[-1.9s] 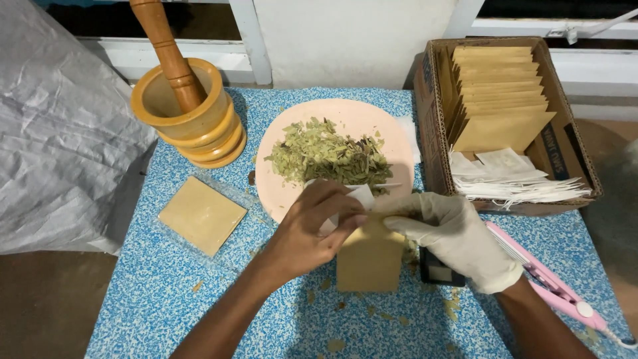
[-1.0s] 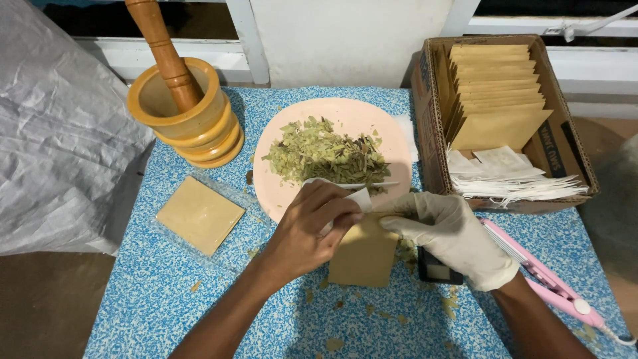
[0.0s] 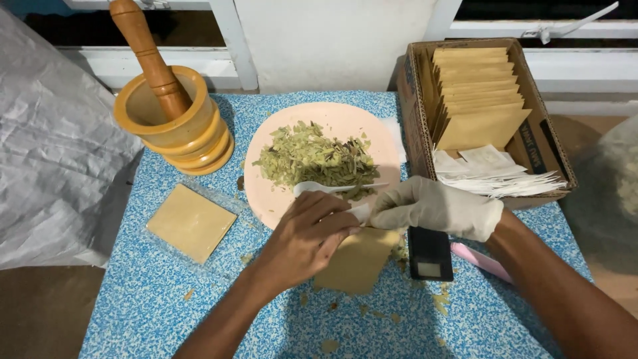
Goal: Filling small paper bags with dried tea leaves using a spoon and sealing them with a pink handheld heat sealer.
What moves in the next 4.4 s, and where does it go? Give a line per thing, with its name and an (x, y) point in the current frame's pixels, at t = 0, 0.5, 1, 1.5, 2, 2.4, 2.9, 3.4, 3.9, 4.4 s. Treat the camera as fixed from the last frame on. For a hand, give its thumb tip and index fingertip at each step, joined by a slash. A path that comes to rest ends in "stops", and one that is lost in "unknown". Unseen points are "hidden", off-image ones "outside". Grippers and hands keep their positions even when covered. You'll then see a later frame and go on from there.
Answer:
brown paper sachet: (356, 259) (353, 260) (357, 257) (363, 251) (358, 249) (355, 252) (355, 256) (361, 238) (360, 233) (357, 228)
filled white tea bag: (357, 213) (351, 212) (341, 210) (337, 207) (336, 210) (338, 211) (340, 214) (335, 210) (336, 207) (329, 204)
left hand: (353, 228)/(354, 229) (353, 227)/(354, 226) (350, 220)/(348, 219) (350, 217)/(350, 217) (350, 218)/(350, 217) (353, 221)/(352, 220) (355, 222)/(355, 222) (356, 221)/(346, 220) (353, 218)/(344, 219) (348, 211)/(342, 212)
right hand: (378, 223)/(369, 226) (379, 230)/(365, 227) (378, 225)/(365, 223) (372, 218)/(362, 211) (374, 224)/(357, 215) (377, 232)/(358, 224) (384, 236)/(395, 241) (392, 221)/(381, 217) (377, 224)/(370, 212) (386, 205)/(382, 197)

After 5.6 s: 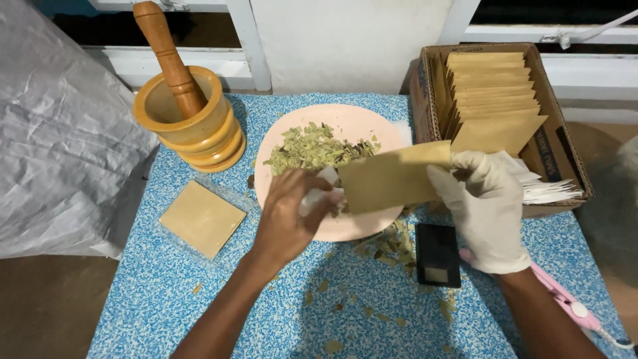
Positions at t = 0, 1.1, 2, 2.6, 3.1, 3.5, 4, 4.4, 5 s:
brown paper sachet: (393, 177) (370, 177) (369, 179) (374, 185) (372, 188) stops
filled white tea bag: (320, 192) (301, 200) (299, 197) (313, 179) (313, 181) (313, 178) stops
left hand: (336, 203)/(328, 191) (328, 191)/(328, 191) (326, 186)/(328, 190) (319, 188)/(326, 185) (325, 187)/(329, 186) (323, 184)/(327, 185) (326, 186)/(328, 186) (324, 183)/(328, 184) (321, 183)/(326, 185)
right hand: (435, 168)/(437, 167) (415, 182)/(410, 171) (386, 198)/(383, 179) (390, 192)/(381, 181) (398, 200)/(392, 177) (406, 205)/(390, 189) (390, 219)/(379, 200) (402, 224)/(390, 201) (397, 219)/(377, 200)

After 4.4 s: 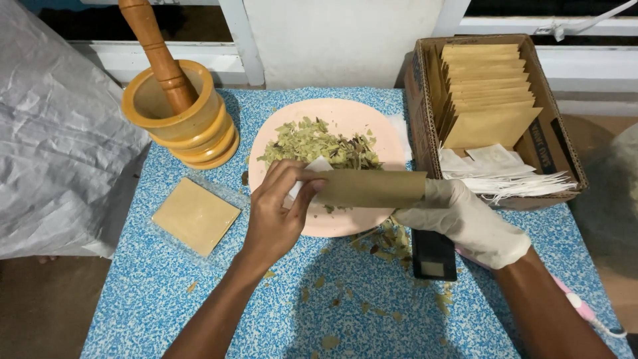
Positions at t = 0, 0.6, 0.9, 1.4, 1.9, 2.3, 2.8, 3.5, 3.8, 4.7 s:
brown paper sachet: (369, 188) (369, 187) (373, 186) (368, 194) (363, 196) (381, 180) stops
filled white tea bag: (310, 174) (309, 174) (311, 172) (312, 175) (306, 172) (307, 185) stops
right hand: (397, 221)/(385, 198) (392, 216)/(372, 197) (392, 217)/(378, 196) (388, 222)/(373, 201) (390, 237)/(372, 217) (398, 206)/(382, 188) (399, 208)/(383, 184) (405, 210)/(382, 190) (407, 212)/(385, 188) (408, 209)/(383, 182)

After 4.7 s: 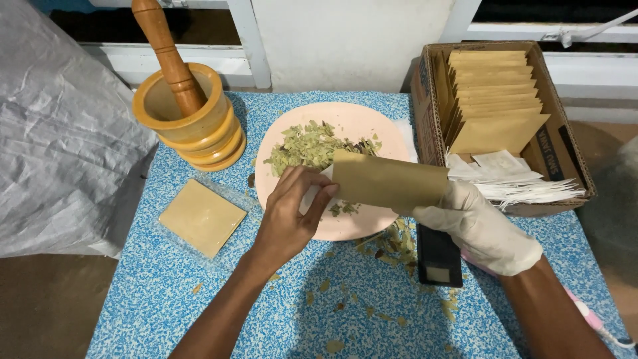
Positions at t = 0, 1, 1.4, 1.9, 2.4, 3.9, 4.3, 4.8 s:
brown paper sachet: (389, 183) (387, 183) (381, 191) (377, 195) (383, 187) (363, 208) (354, 225) (354, 228)
filled white tea bag: (315, 190) (314, 189) (310, 191) (309, 188) (313, 190) (311, 165) (370, 187) (373, 192)
left hand: (334, 190)/(332, 187) (331, 187)/(330, 188) (331, 185)/(328, 185) (329, 183)/(325, 184) (333, 187)/(329, 186) (334, 189)/(321, 159) (381, 271)/(377, 191) (382, 261)/(382, 199)
right hand: (415, 213)/(389, 186) (413, 219)/(392, 195) (409, 220)/(379, 194) (409, 225)/(380, 203) (428, 215)/(387, 196) (386, 247)/(373, 223) (380, 277)/(353, 243) (381, 274)/(366, 230)

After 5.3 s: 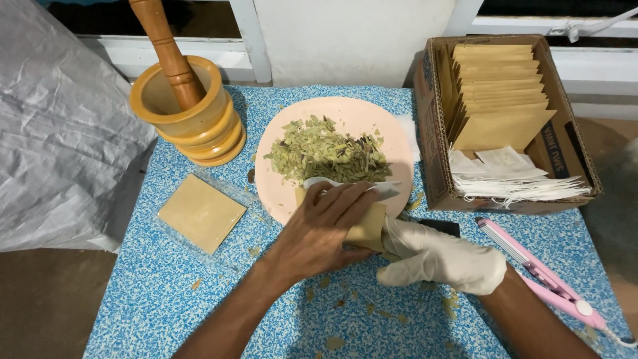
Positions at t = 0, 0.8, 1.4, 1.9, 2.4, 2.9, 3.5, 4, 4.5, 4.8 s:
brown paper sachet: (354, 223) (344, 209) (351, 221) (353, 221) (344, 207) stops
filled white tea bag: (374, 189) (366, 177) (378, 187) (378, 185) (413, 171) (401, 184) (396, 190) (392, 193) stops
left hand: (375, 251)/(380, 192) (365, 228)/(358, 182) (372, 243)/(372, 192) (370, 241)/(369, 189) (372, 229)/(350, 176) (377, 231)/(349, 177) (370, 225)/(341, 168) (371, 226)/(341, 166) (369, 228)/(344, 166) (372, 234)/(350, 169)
right hand: (371, 279)/(344, 222) (397, 201)/(373, 195) (392, 200)/(394, 172) (388, 199)/(395, 183) (406, 179)/(424, 154) (390, 198)/(411, 164) (366, 201)/(378, 169) (366, 202)/(370, 186) (366, 210)/(368, 182) (376, 213)/(381, 175)

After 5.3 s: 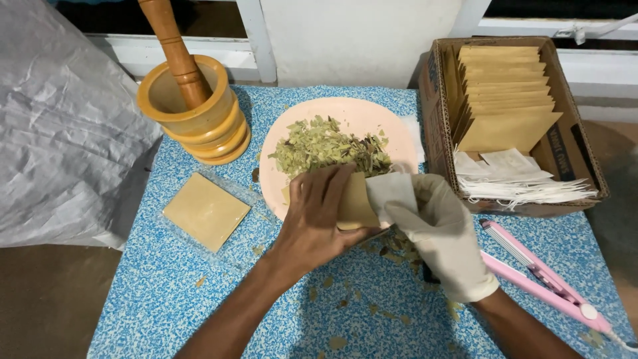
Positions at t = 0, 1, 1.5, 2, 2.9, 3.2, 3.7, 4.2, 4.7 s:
brown paper sachet: (350, 202) (354, 213) (355, 219) (357, 221) (363, 225) (358, 221) stops
filled white tea bag: (390, 196) (392, 210) (396, 216) (397, 218) (393, 222) stops
left hand: (375, 232)/(352, 167) (377, 248)/(363, 179) (378, 254)/(365, 183) (375, 256)/(370, 185) (383, 260)/(375, 189) (379, 256)/(371, 183) (381, 256)/(370, 183) (380, 257)/(371, 184) (384, 260)/(371, 184)
right hand: (376, 209)/(384, 183) (400, 202)/(394, 185) (384, 215)/(388, 187) (378, 227)/(382, 197) (389, 231)/(383, 195) (388, 216)/(387, 201) (389, 215)/(382, 202) (386, 214)/(382, 200) (390, 209)/(380, 199)

